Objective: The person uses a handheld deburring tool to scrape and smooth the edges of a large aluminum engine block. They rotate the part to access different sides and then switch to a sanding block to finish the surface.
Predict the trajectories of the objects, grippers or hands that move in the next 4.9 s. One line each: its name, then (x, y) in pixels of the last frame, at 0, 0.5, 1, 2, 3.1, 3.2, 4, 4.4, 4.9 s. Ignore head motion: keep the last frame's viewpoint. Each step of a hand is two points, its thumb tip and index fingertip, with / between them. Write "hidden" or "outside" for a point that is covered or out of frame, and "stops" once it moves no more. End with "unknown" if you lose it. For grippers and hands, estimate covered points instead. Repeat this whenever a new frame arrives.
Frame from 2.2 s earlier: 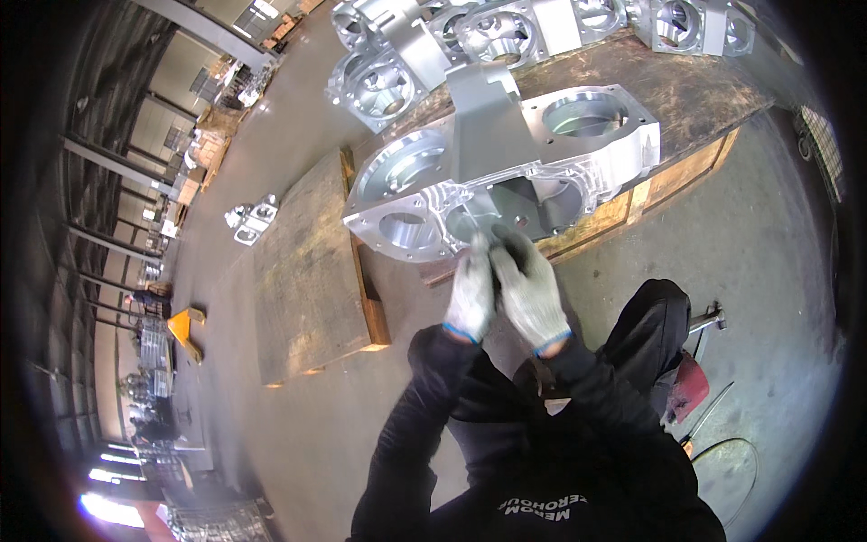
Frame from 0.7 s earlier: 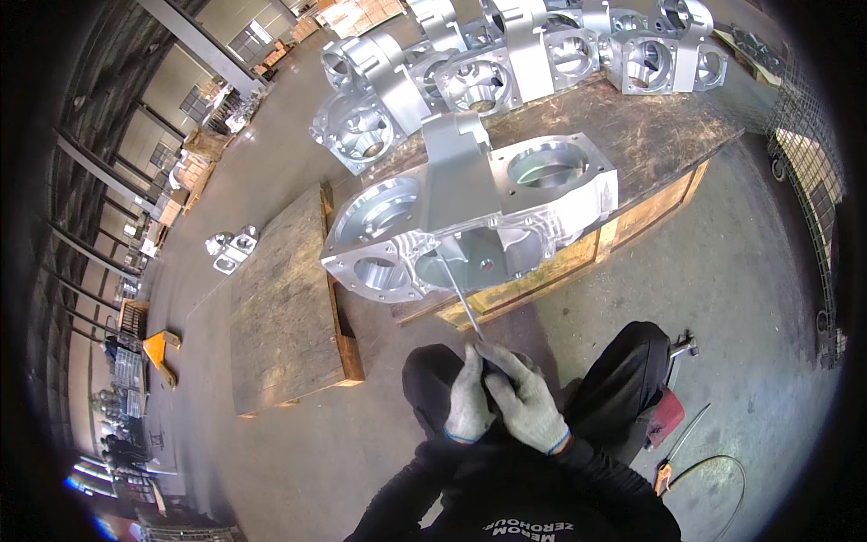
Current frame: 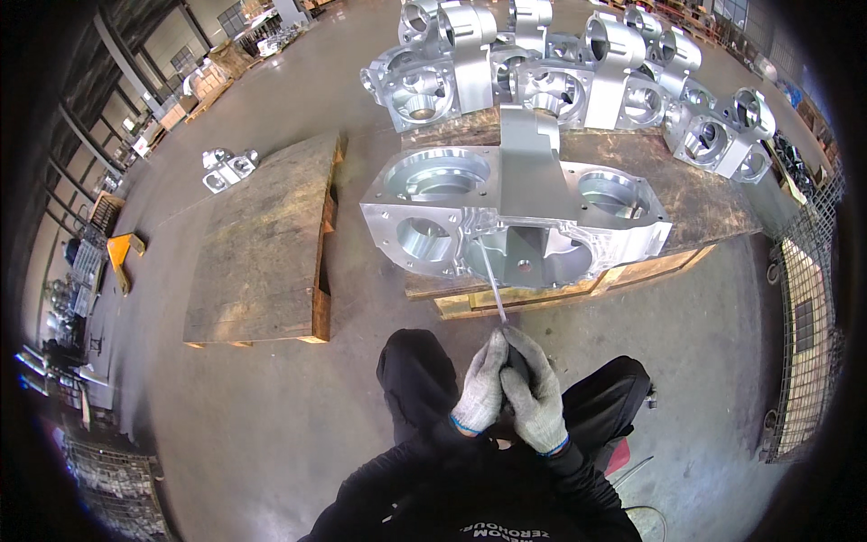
metal file with green-black handle: (501, 312) (491, 259) (494, 284) (484, 285) (491, 284) (491, 280) (490, 272) (498, 274) (508, 289)
left hand: (496, 329)/(517, 331) (487, 267)/(515, 273) (488, 287)/(509, 307) (477, 287)/(500, 301) (484, 281)/(505, 296) (484, 282)/(507, 296) (496, 281)/(502, 293) (468, 218)/(459, 183) (439, 224)/(434, 199)
right hand: (505, 365)/(507, 324) (498, 301)/(494, 278) (499, 312)/(501, 291) (486, 320)/(490, 298) (502, 315)/(503, 291) (501, 316)/(502, 291) (504, 315)/(507, 287) (521, 312)/(521, 288) (519, 309)/(511, 287)

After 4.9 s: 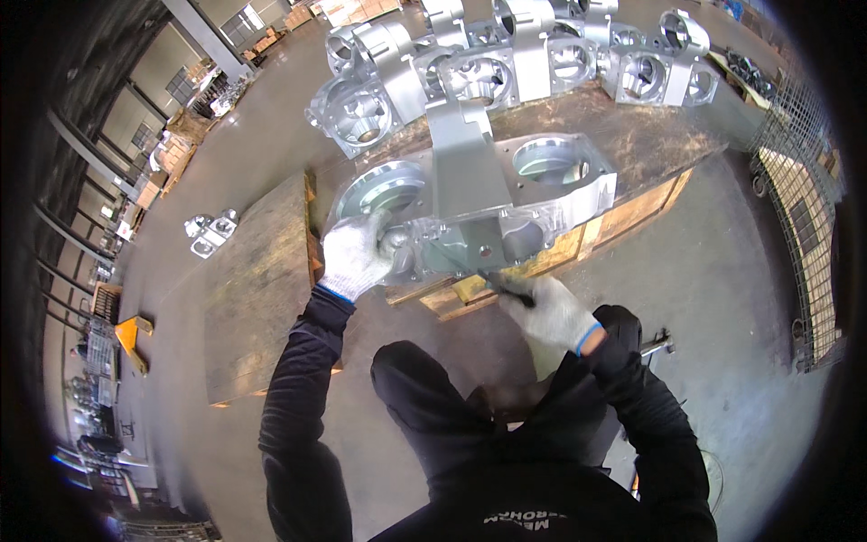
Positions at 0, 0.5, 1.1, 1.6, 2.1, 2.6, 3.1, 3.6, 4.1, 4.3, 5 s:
metal file with green-black handle: (474, 274) (443, 248) (466, 275) (446, 368) (360, 293) (357, 299) (477, 346) (628, 189) (611, 135) (596, 208) (524, 277)
left hand: (396, 232)/(386, 212) (390, 233)/(383, 212) (382, 223)/(380, 206) (406, 231)/(387, 213) (412, 230)/(392, 207) (415, 230)/(392, 208) (413, 227)/(382, 232) (414, 228)/(381, 225) (455, 221)/(420, 227) (431, 207)/(408, 217) (393, 193)/(382, 213)
right hand: (488, 290)/(478, 271) (472, 274)/(461, 263) (499, 304)/(478, 285) (471, 404)/(470, 390) (356, 318)/(356, 319) (349, 317)/(349, 318) (490, 377)/(491, 365) (586, 206)/(593, 218) (596, 156)/(598, 163) (592, 229)/(594, 210) (551, 304)/(544, 290)

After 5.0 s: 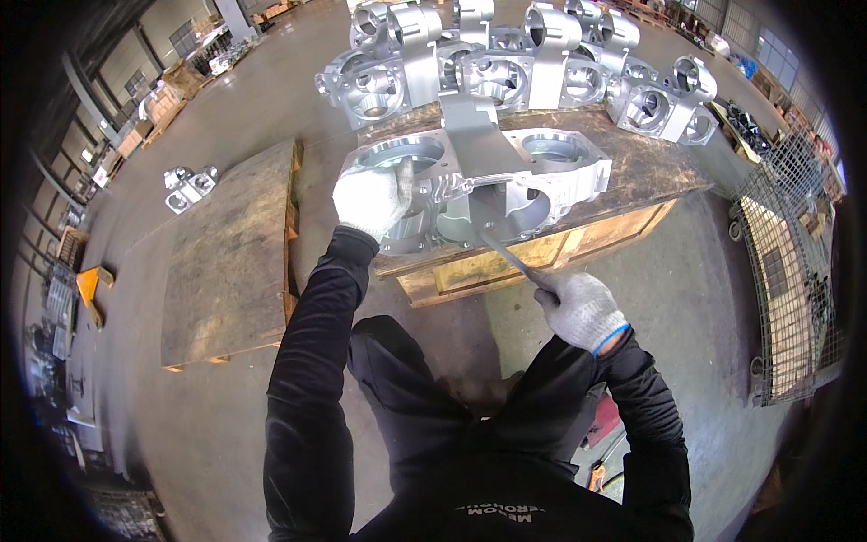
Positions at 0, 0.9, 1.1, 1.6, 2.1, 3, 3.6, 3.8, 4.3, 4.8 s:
metal file with green-black handle: (518, 264) (473, 274) (472, 247) (454, 291) (458, 241) (477, 230) (460, 236) (473, 223) (471, 216) (504, 215)
left hand: (407, 162)/(389, 181) (403, 163)/(386, 185) (404, 161)/(388, 183) (401, 165)/(386, 184) (398, 165)/(384, 183) (384, 164)/(370, 176) (391, 163)/(375, 186) (395, 163)/(379, 183) (402, 159)/(384, 174) (406, 163)/(388, 186)
right hand: (541, 293)/(534, 280) (498, 323)/(493, 289) (486, 297)/(484, 264) (476, 335)/(471, 303) (477, 293)/(476, 255) (486, 255)/(481, 235) (453, 253)/(466, 227) (462, 239)/(474, 220) (475, 217)/(477, 200) (513, 232)/(501, 212)

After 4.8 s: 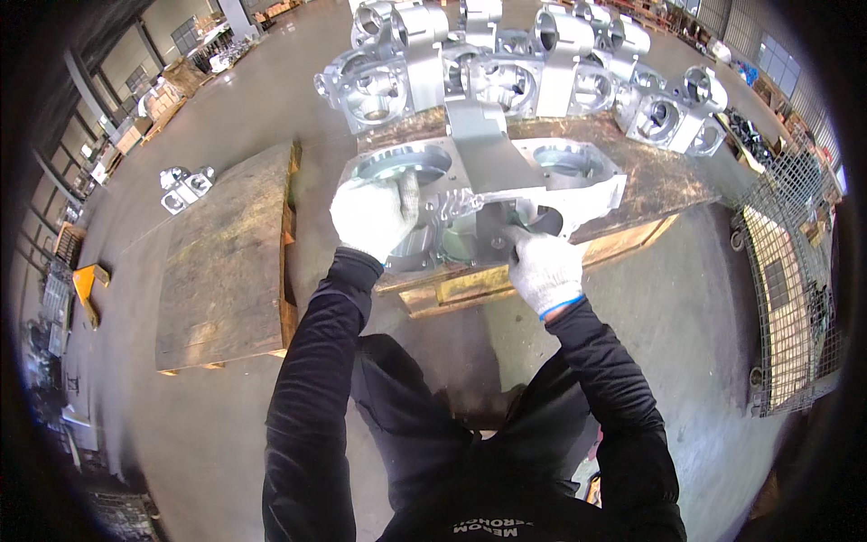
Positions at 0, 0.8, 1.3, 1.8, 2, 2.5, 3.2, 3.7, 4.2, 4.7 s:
large machined aluminum housing: (481, 190) (486, 189) (477, 191) (448, 181) (442, 182) (416, 179) (491, 192) (485, 184) (483, 188) (488, 193)
metal file with green-black handle: (512, 230) (658, 266) (613, 406) (581, 390) (581, 390) (581, 390) hidden hidden hidden hidden
blue-handled deburring tool: hidden hidden hidden hidden hidden hidden (647, 359) (645, 184) (632, 170) (510, 265)
left hand: (410, 174)/(390, 198) (410, 174)/(392, 194) (383, 190)/(372, 183) (357, 188)/(339, 186) (341, 180)/(329, 183) (311, 176)/(297, 178) (412, 204)/(381, 196) (442, 202)/(412, 193) (489, 201)/(450, 203) (424, 185)/(411, 190)
right hand: (521, 250)/(509, 228) (665, 334)/(683, 308) (601, 424)/(592, 432) (559, 445)/(566, 444) (546, 469)/(553, 468) (570, 463)/(578, 467) (631, 366)/(629, 370) (626, 167)/(635, 177) (609, 182)/(622, 164) (503, 273)/(509, 246)

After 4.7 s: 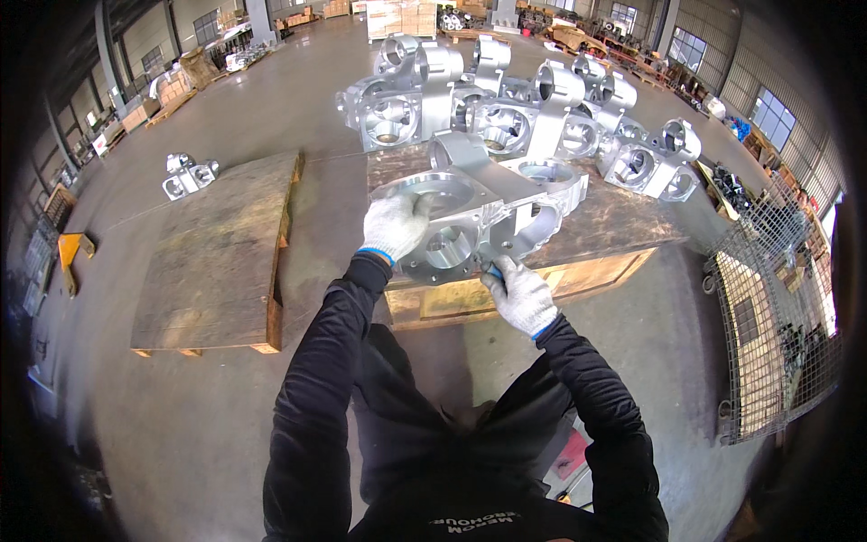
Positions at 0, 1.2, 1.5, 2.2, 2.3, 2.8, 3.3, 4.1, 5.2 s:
blue-handled deburring tool: (493, 271) (443, 303) (438, 298) (499, 301) (490, 311) (475, 301) (494, 171) (474, 171) (499, 208)
left hand: (431, 196)/(418, 201) (444, 230)/(435, 237) (443, 228)/(434, 234) (439, 230)/(433, 239) (439, 230)/(433, 239) (455, 240)/(434, 247) (473, 231)/(453, 224) (439, 211)/(423, 207) (436, 209)/(425, 204)
right hand: (487, 277)/(493, 255) (435, 304)/(446, 301) (423, 293)/(434, 299) (493, 275)/(487, 280) (487, 283)/(479, 286) (473, 299)/(469, 295) (482, 171)/(493, 167) (471, 169)/(486, 169) (500, 213)/(503, 206)

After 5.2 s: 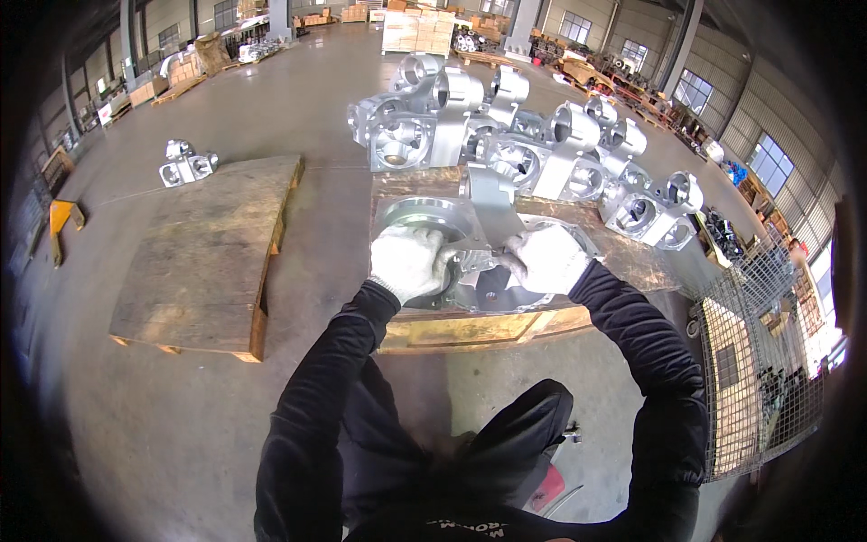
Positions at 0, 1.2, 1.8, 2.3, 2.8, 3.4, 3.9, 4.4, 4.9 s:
large machined aluminum housing: (485, 251) (456, 251) (466, 261) (470, 264) (486, 249) (495, 249) (492, 249) (492, 250) (490, 257)
blue-handled deburring tool: (507, 253) (402, 195) hidden hidden (591, 242) (602, 277) (602, 276) (597, 279) (581, 304)
left hand: (445, 248)/(433, 241) (463, 250)/(455, 241) (471, 254)/(463, 240) (460, 245)/(458, 246) (439, 250)/(430, 233) (432, 240)/(418, 241) (430, 241)/(416, 241) (430, 248)/(421, 245) (436, 276)/(425, 271)
right hand: (508, 258)/(511, 251) (402, 205)/(400, 191) (407, 205)/(411, 203) (400, 227)/(408, 222) (578, 237)/(587, 227) (597, 275)/(607, 267) (597, 274)/(608, 267) (594, 282)/(603, 272) (577, 302)/(588, 298)

